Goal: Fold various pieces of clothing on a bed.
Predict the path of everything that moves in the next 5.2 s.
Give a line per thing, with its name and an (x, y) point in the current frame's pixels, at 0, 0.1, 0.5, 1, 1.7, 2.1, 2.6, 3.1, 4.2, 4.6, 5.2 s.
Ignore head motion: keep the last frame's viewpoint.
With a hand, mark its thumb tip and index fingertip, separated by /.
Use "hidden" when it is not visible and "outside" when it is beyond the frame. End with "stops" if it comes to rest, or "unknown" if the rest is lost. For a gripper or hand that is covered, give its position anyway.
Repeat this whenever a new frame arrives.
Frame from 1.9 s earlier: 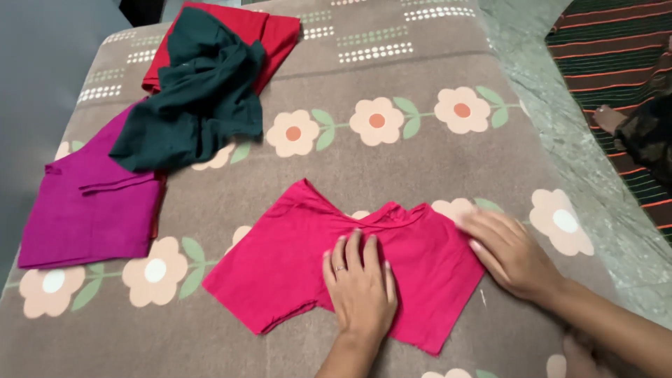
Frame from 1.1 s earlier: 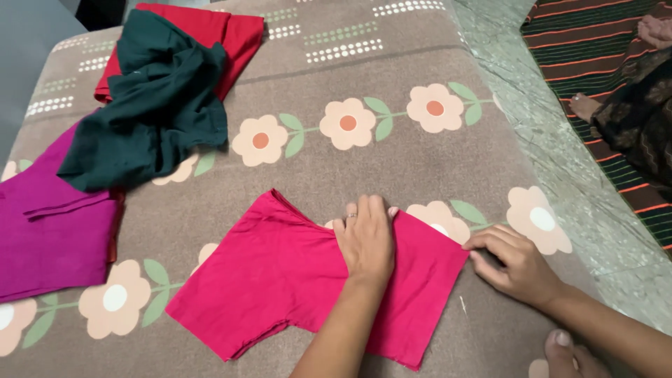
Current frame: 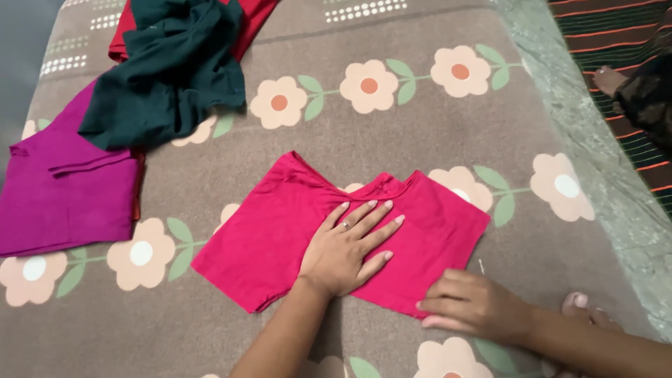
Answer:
bright pink blouse: (336, 233) (336, 233) (336, 233) (336, 233) (336, 233) (336, 233) (336, 233) (336, 233) (336, 233) (336, 233) (330, 251)
left hand: (389, 258)/(399, 218) (389, 258)/(399, 217) (388, 257)/(398, 215) (388, 255)/(386, 206) (311, 250)/(308, 207) (319, 211)/(295, 172) (288, 187)/(273, 153) (287, 176)/(269, 147) (280, 180)/(267, 146) (266, 201)/(256, 171) (237, 257)/(218, 252)
right hand: (425, 330)/(418, 311) (428, 328)/(427, 309) (416, 321)/(422, 305) (435, 235)/(472, 178) (397, 254)/(413, 194) (396, 256)/(411, 196) (367, 264)/(368, 212) (339, 220)/(334, 200) (268, 209)/(277, 163) (271, 199)/(281, 155) (327, 218)/(334, 192)

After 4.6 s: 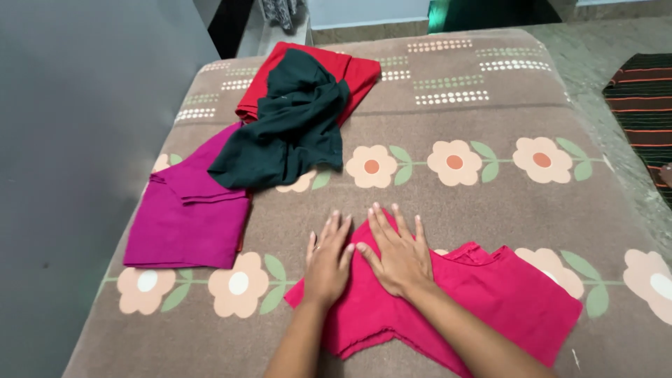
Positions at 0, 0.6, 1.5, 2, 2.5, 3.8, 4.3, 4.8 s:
bright pink blouse: (425, 294) (419, 306) (477, 311) (473, 312) (470, 306) stops
left hand: (351, 247)/(347, 219) (319, 294)/(300, 286) (436, 298)/(425, 269) (408, 336)/(413, 293) (420, 258)/(410, 223) (415, 300)/(417, 261) (415, 338)/(419, 317) (411, 315)/(423, 276)
right hand: (359, 246)/(371, 208) (414, 273)/(422, 249) (465, 284)/(455, 275) (476, 281)/(464, 278) (475, 264)/(482, 284) (425, 300)/(442, 265) (455, 291)/(440, 272) (468, 343)/(458, 322)

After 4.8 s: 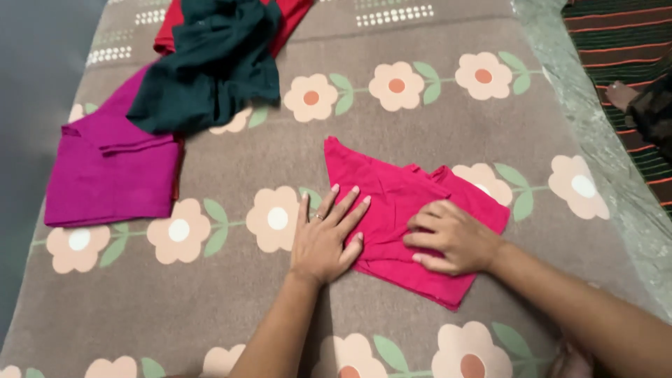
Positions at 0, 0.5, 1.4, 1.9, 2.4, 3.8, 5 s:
left hand: (362, 241)/(371, 202) (358, 238)/(370, 198) (358, 240)/(367, 199) (356, 240)/(367, 198) (358, 238)/(367, 195) (381, 224)/(372, 191) (419, 267)/(409, 239)
right hand: (417, 258)/(408, 241) (423, 282)/(414, 262) (407, 269)/(396, 251) (410, 278)/(389, 254) (412, 244)/(401, 220) (457, 258)/(439, 216) (434, 240)/(410, 213)

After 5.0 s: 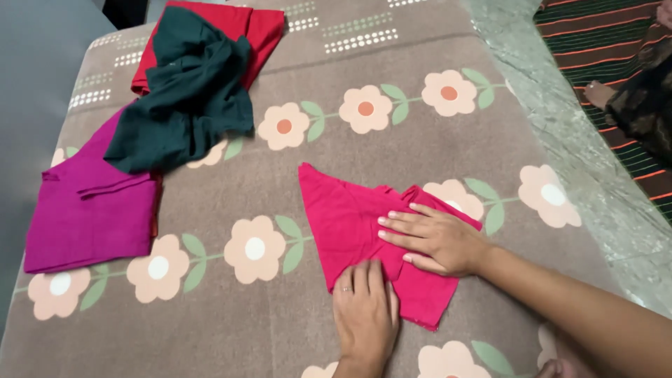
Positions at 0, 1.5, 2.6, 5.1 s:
bright pink blouse: (384, 244) (381, 240) (383, 235) (226, 214)
dark green garment: (189, 99) (189, 99) (189, 99) (173, 95)
left hand: (392, 289)/(381, 262) (323, 210)/(316, 186) (336, 220)/(334, 206) unknown
right hand: (407, 260)/(381, 235) (431, 230)/(434, 207) (360, 243)/(340, 220) (222, 123)/(166, 87)

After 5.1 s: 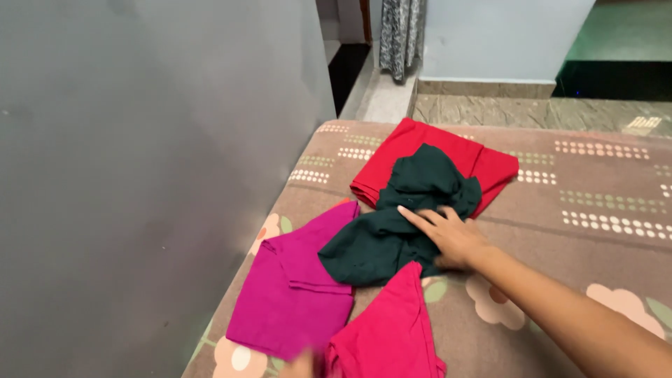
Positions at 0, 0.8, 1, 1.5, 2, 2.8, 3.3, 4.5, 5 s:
bright pink blouse: (388, 336) (388, 336) (388, 343) (385, 323) (314, 267) (302, 254) (304, 257) stops
dark green garment: (407, 218) (565, 223) stops
right hand: (438, 258)/(405, 210) (472, 243)/(475, 220) (403, 306)/(414, 295) (418, 307)/(401, 284) (357, 197)/(341, 202) (344, 192)/(359, 210) (341, 197)/(356, 210) (342, 189)/(353, 203) (345, 192)/(353, 204)

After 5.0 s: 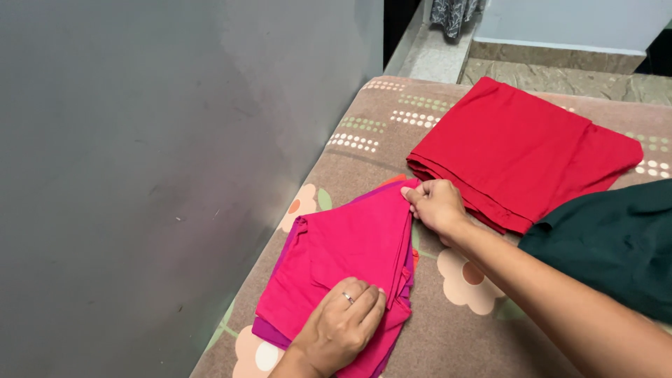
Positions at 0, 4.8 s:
right hand: (402, 189)/(410, 205) (596, 302)/(606, 278)

